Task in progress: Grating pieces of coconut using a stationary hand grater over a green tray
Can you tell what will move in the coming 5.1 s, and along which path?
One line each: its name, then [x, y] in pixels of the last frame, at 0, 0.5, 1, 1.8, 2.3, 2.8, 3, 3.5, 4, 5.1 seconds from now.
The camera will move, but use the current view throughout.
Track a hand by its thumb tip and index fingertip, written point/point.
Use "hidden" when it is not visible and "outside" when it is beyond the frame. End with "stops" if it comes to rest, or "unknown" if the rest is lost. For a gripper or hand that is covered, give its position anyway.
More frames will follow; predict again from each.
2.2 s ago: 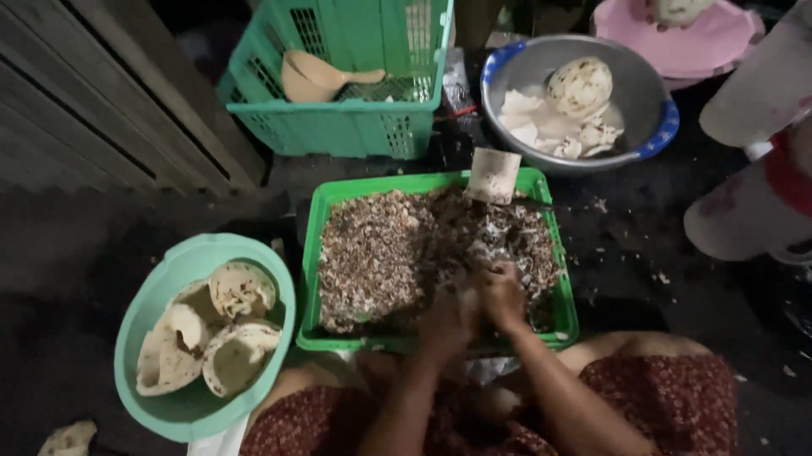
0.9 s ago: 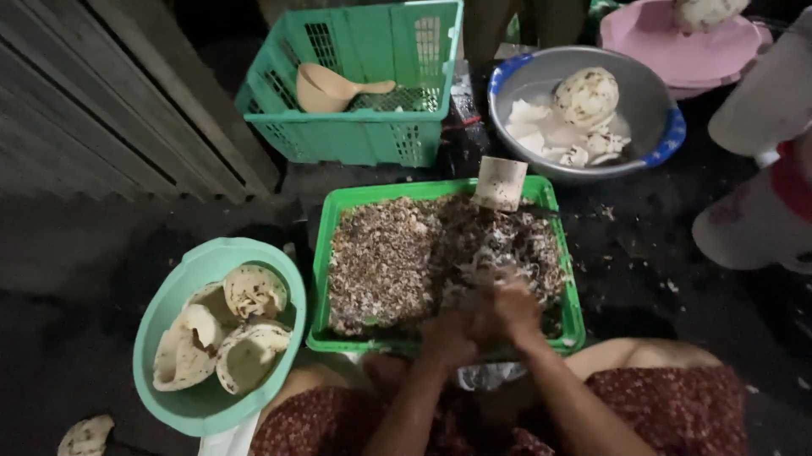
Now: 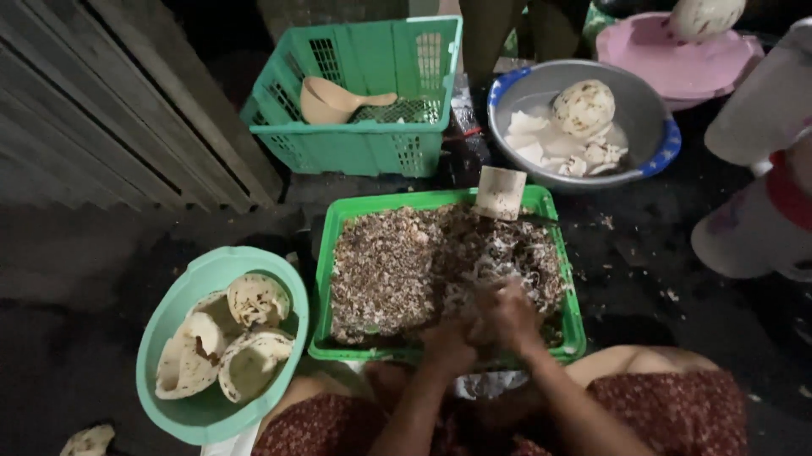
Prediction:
small white coconut piece: [480, 329] [480, 336] [480, 333] [475, 338] [475, 334] [476, 329] [477, 328] hidden hidden [468, 318]
left hand: [477, 346]/[477, 326] [482, 343]/[472, 333] [484, 341]/[482, 326] [467, 350]/[461, 316] [460, 329]/[462, 323] [474, 341]/[476, 321] [472, 348]/[477, 321] [470, 342]/[472, 325] [472, 350]/[471, 317] [471, 329]/[472, 311]
right hand: [480, 302]/[485, 290] [482, 312]/[486, 303] [491, 317]/[490, 297] [503, 311]/[502, 302] [465, 314]/[480, 297] [476, 305]/[484, 306] [480, 299]/[495, 290] [466, 317]/[480, 300] [474, 321]/[485, 300] [480, 288]/[485, 285]

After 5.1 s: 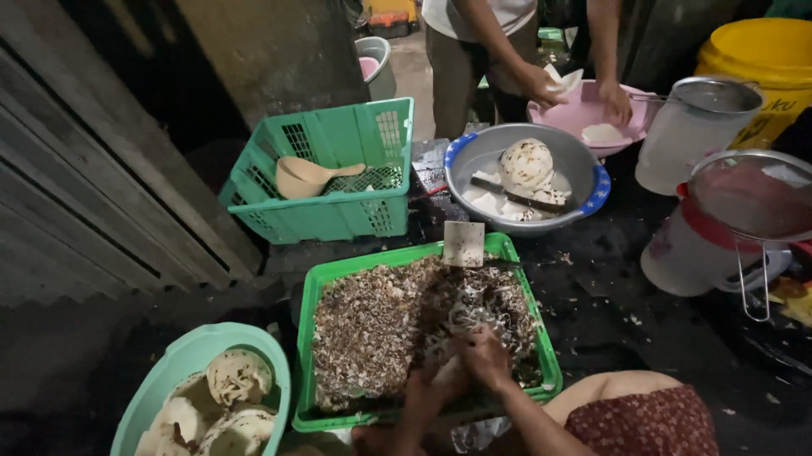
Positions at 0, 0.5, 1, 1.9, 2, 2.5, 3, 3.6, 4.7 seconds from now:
left hand: [451, 382]/[450, 364] [458, 385]/[447, 359] [462, 384]/[445, 356] [462, 385]/[440, 363] [461, 387]/[444, 362] [444, 378]/[452, 369] [460, 387]/[455, 381] [451, 392]/[452, 377] [453, 387]/[453, 371]
right hand: [453, 340]/[459, 336] [453, 345]/[457, 340] [455, 346]/[456, 339] [453, 345]/[453, 339] [453, 345]/[454, 339] [441, 361]/[445, 356] [444, 374]/[441, 367] [479, 328]/[471, 317] [454, 351]/[462, 353]

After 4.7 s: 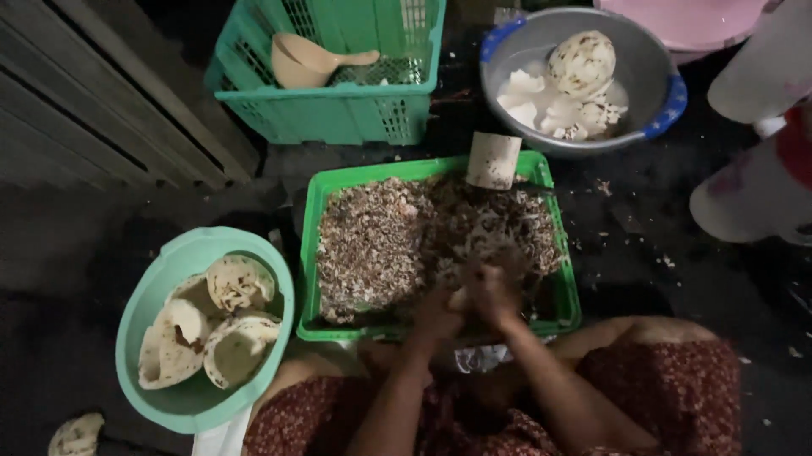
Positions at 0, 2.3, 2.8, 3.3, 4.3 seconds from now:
right hand: [465, 274]/[473, 277] [469, 282]/[477, 268] [478, 280]/[482, 261] [491, 267]/[498, 254] [458, 283]/[462, 278]

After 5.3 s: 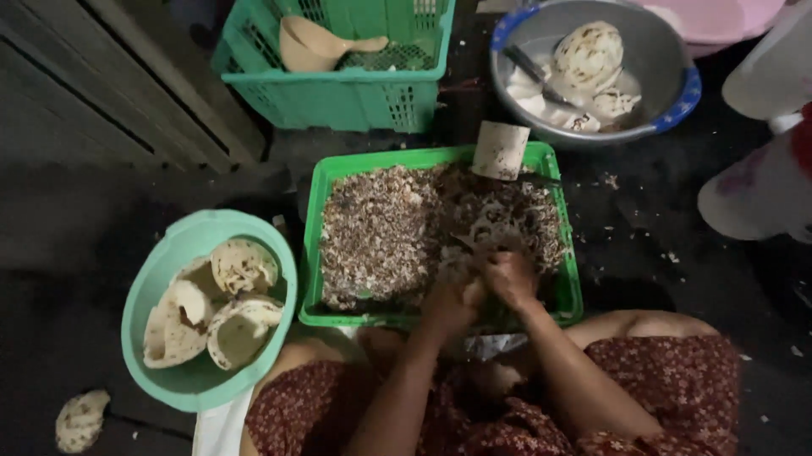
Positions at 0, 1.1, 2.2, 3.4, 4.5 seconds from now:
small white coconut piece: [473, 291] [466, 287] [469, 286] [452, 274] [465, 280]
left hand: [478, 302]/[474, 277] [474, 304]/[458, 272] [470, 300]/[467, 267] [461, 277]/[459, 265] [478, 288]/[464, 265]
right hand: [480, 253]/[479, 247] [469, 257]/[481, 254] [481, 252]/[489, 246] [456, 260]/[468, 255] [479, 250]/[483, 250]

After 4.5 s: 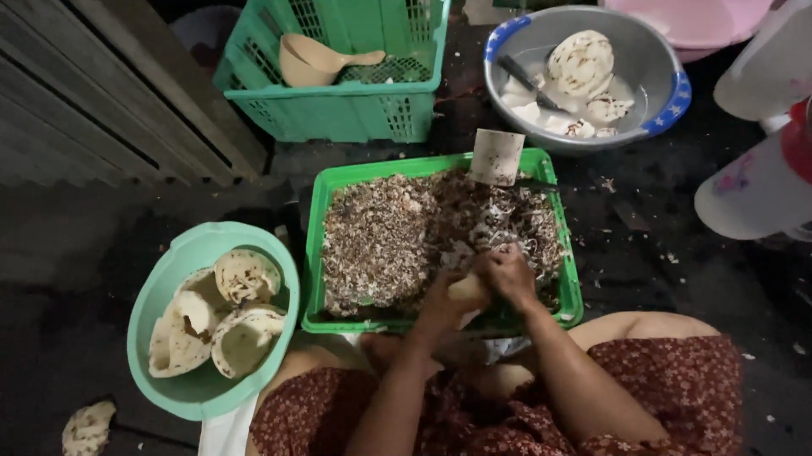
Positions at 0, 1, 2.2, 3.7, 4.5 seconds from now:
small white coconut piece: [467, 290] hidden hidden [468, 273] [470, 274]
left hand: [480, 297]/[466, 276] [469, 285]/[466, 294] [488, 312]/[477, 291] [453, 281]/[451, 273] [466, 280]/[458, 274]
right hand: [480, 260]/[485, 260] [465, 267]/[481, 264] [470, 275]/[481, 265] [482, 249]/[482, 247] [472, 261]/[476, 245]

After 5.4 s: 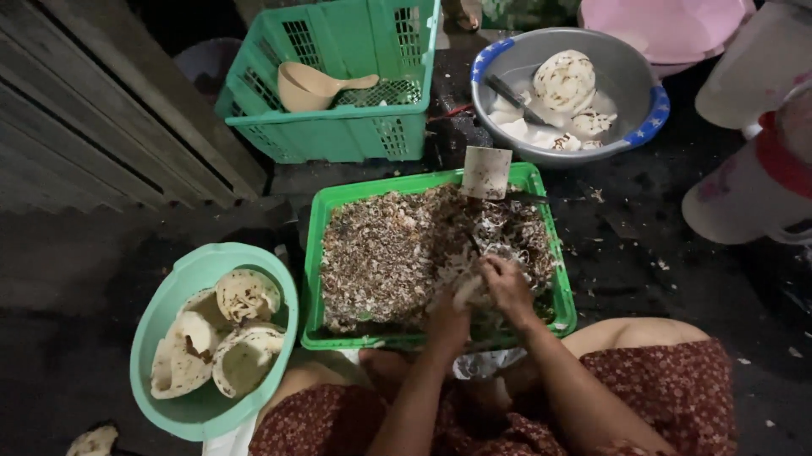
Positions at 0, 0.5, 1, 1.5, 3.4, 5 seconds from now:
small dark-bladed peeling knife: [476, 247] [449, 270] hidden hidden [457, 254] hidden
left hand: [467, 298]/[454, 283] [456, 291]/[457, 284] [459, 306]/[456, 283] [461, 298]/[465, 291] [454, 283]/[473, 284] [472, 314]/[473, 299]
right hand: [483, 260]/[479, 263] [454, 285]/[462, 281] [471, 270]/[466, 261] [477, 263]/[485, 269] [463, 280]/[470, 263] [449, 289]/[458, 279]

